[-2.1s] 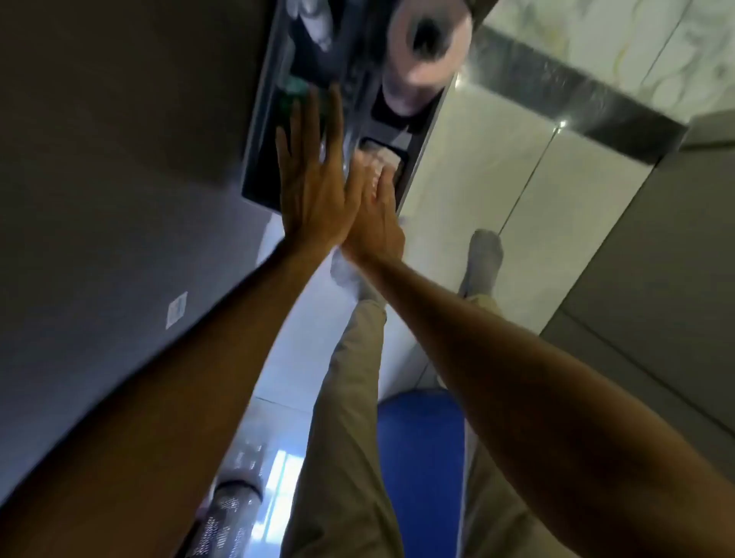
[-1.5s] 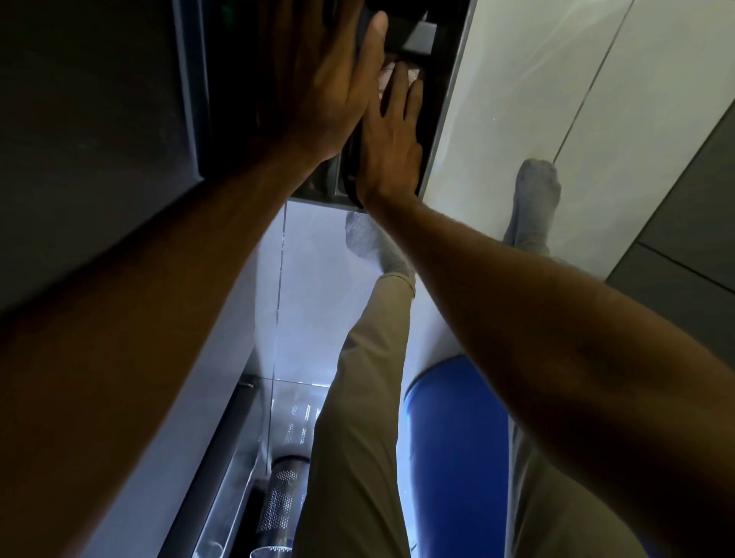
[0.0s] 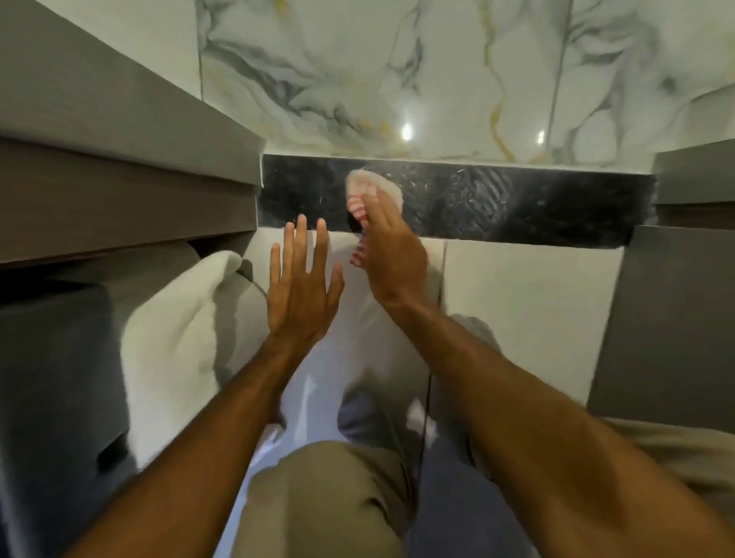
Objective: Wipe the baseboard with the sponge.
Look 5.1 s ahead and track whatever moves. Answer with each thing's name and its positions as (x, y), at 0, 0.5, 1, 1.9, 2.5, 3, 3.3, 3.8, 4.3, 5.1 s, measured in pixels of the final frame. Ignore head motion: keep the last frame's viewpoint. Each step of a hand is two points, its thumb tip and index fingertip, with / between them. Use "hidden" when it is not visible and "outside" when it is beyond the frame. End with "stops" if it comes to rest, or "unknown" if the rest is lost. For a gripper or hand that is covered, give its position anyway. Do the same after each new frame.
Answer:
pink and white striped sponge: (371, 211) (320, 182) (309, 170) (339, 174) (351, 165) (409, 181) (427, 236) (462, 232) (491, 242) (566, 171)
left hand: (339, 266)/(315, 227) (318, 268)/(298, 235) (320, 263)/(290, 236) (318, 263)/(288, 234) (330, 268)/(304, 237) (343, 265)/(330, 227) (361, 266)/(353, 224) (380, 256)/(375, 214) (381, 256)/(374, 214) (407, 245)/(399, 203)
right hand: (355, 236)/(363, 194) (316, 206)/(308, 172) (313, 211)/(301, 172) (324, 200)/(322, 156) (340, 190)/(342, 145) (386, 206)/(397, 160) (413, 263)/(420, 225) (445, 248)/(466, 213) (463, 256)/(493, 226) (544, 176)/(586, 154)

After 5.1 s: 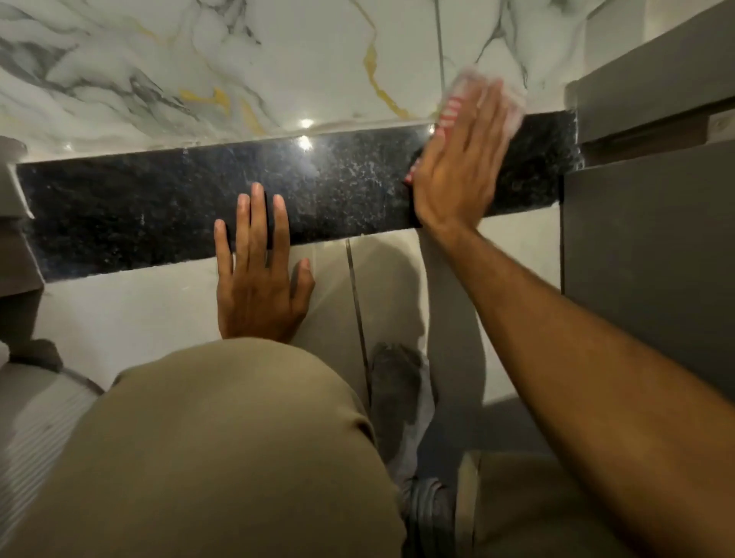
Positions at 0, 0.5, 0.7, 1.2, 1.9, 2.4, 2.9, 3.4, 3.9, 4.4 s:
pink and white striped sponge: (473, 119) (537, 110) (495, 202) (422, 210) (391, 203) (293, 220) (226, 169) (204, 181) (99, 240) (103, 191)
left hand: (297, 257)/(265, 201) (297, 258)/(271, 201) (296, 258)/(270, 202) (297, 260)/(272, 203) (275, 256)/(243, 206) (180, 336)/(128, 302) (177, 340)/(124, 307) (184, 336)/(132, 304) (172, 336)/(112, 317) (182, 336)/(117, 313)
right hand: (450, 126)/(492, 89) (511, 111)/(556, 89) (473, 219)/(517, 193) (399, 241)/(425, 195) (347, 226)/(381, 173) (286, 264)/(274, 203) (217, 207)/(210, 139) (205, 242)/(193, 176) (148, 304)/(106, 251) (134, 243)/(95, 189)

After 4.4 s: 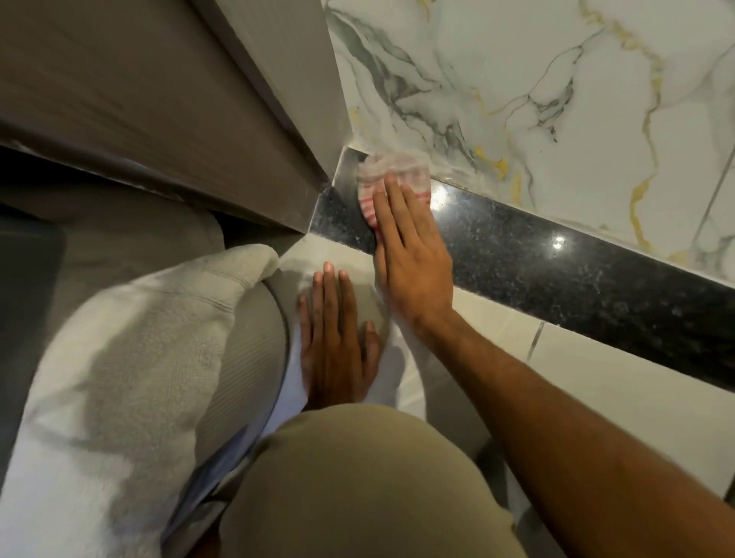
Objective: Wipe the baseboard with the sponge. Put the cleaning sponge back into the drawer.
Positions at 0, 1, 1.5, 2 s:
pink and white striped sponge: (393, 192) hidden hidden outside

